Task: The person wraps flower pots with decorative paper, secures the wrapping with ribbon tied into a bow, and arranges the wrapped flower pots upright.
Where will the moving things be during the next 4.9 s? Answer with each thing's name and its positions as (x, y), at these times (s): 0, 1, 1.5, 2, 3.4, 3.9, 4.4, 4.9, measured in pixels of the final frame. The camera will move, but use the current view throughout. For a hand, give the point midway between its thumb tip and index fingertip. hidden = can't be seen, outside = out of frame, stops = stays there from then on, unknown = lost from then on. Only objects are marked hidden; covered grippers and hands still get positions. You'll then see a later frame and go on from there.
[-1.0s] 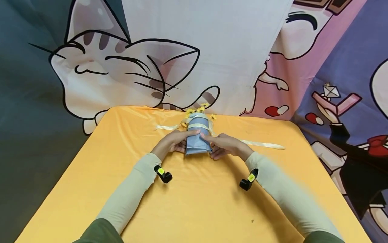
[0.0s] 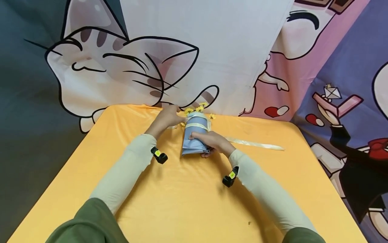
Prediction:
left hand: (184, 120) (162, 123) (192, 130) (191, 132) (194, 130) (193, 130) stops
right hand: (192, 142) (193, 143) (193, 142) (193, 142) (208, 134) (204, 119) (199, 121) (200, 124)

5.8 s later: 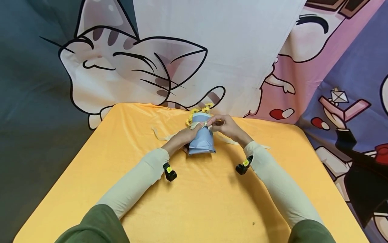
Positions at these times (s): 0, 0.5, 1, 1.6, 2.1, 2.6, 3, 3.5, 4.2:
left hand: (198, 129) (198, 129) (198, 130) (198, 127) (199, 128) (198, 127) (196, 131) (196, 121) (191, 127)
right hand: (209, 127) (208, 128) (209, 121) (222, 131) (240, 128) unknown

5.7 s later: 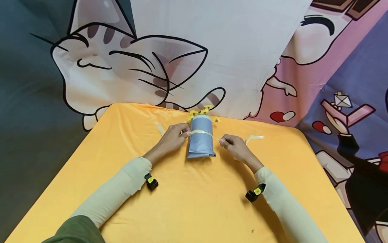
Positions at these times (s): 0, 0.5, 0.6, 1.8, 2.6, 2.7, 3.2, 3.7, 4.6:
left hand: (189, 134) (190, 135) (190, 135) (194, 122) (201, 124) (201, 124) (197, 125) stops
right hand: (221, 144) (218, 142) (218, 142) (212, 146) (211, 147) (211, 147) (211, 146) (203, 127) (199, 127)

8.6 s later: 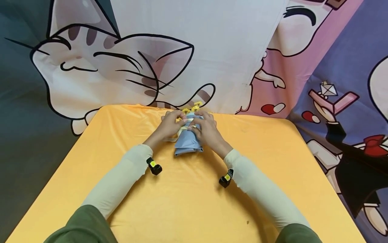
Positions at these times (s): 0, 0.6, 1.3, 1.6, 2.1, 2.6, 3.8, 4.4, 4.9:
left hand: (185, 119) (158, 123) (176, 129) (176, 127) (165, 121) (163, 133) (190, 129) (189, 125) (186, 128)

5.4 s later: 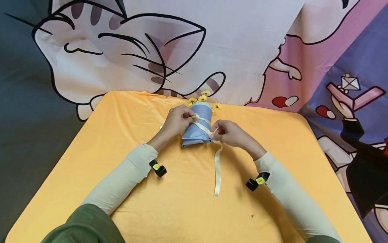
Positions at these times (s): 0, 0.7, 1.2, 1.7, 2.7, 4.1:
cream satin ribbon: (199, 122) (200, 121) (197, 119) (197, 119) (196, 117) (194, 115)
right hand: (211, 135) (227, 132) (198, 118) (201, 117) (200, 115) (198, 115)

